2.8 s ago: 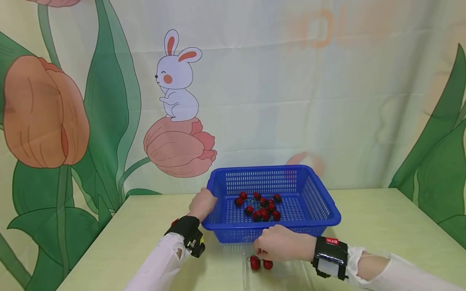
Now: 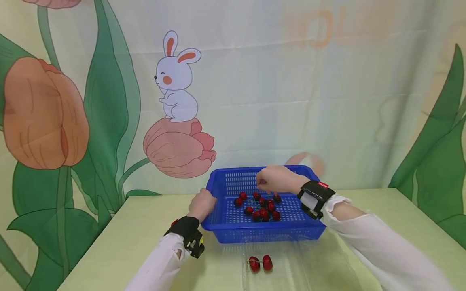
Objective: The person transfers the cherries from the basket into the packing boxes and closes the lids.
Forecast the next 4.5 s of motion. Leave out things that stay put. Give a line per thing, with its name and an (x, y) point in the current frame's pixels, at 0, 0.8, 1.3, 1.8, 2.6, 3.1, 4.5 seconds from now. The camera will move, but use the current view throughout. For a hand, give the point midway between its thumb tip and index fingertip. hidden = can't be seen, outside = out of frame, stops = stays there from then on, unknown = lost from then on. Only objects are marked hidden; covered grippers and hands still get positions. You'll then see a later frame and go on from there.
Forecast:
red cherry pair: (267, 209) (267, 209) (267, 209) (267, 209) (267, 211) (269, 210) (281, 206)
right hand: (250, 185) (254, 189) (254, 192) (257, 199) (262, 198) (264, 199) (270, 195)

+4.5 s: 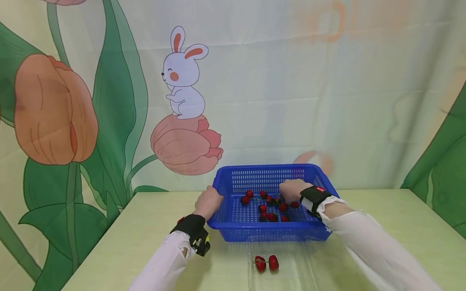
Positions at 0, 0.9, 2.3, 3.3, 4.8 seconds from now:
red cherry pair: (289, 205) (287, 197) (278, 200) (278, 221) (287, 254)
right hand: (277, 194) (277, 189) (270, 192) (270, 212) (278, 239)

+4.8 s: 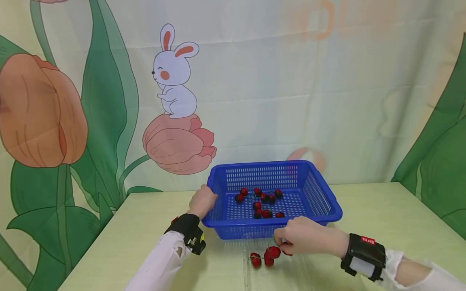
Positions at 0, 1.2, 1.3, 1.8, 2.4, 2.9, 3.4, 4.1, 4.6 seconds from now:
red cherry pair: (280, 251) (282, 261) stops
right hand: (272, 236) (270, 242) (270, 242) (270, 239) (268, 234) (267, 213) (267, 196) (263, 178) (262, 174)

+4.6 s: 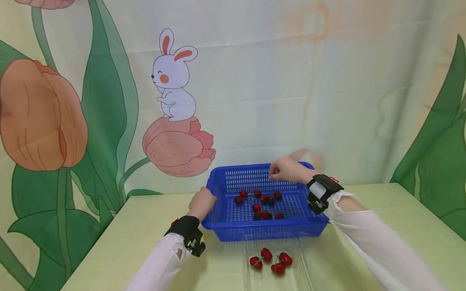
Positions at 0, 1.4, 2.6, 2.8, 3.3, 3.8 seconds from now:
right hand: (261, 175) (258, 185) (261, 188) (260, 189) (262, 190) (265, 193)

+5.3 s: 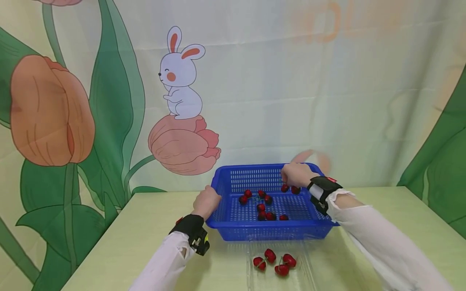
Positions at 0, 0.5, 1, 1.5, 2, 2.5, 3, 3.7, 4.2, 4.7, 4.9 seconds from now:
red cherry pair: (290, 188) (290, 187) (284, 186) (279, 183) (274, 189) (271, 198) (267, 213) (267, 249) (270, 268) (271, 276) (270, 277)
right hand: (277, 178) (276, 176) (271, 175) (267, 173) (263, 180) (259, 188) (258, 200) (257, 232) (257, 248) (258, 256) (258, 257)

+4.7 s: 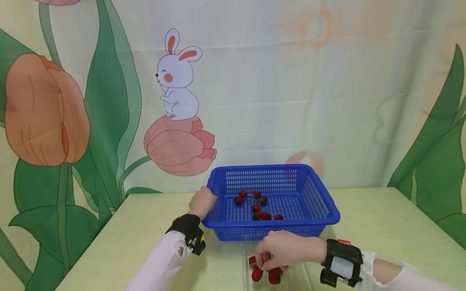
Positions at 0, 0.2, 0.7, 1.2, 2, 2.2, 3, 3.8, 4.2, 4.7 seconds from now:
right hand: (253, 255) (253, 256) (253, 256) (252, 256) (253, 253) (253, 252) (252, 227) (254, 188) (256, 178) (254, 180)

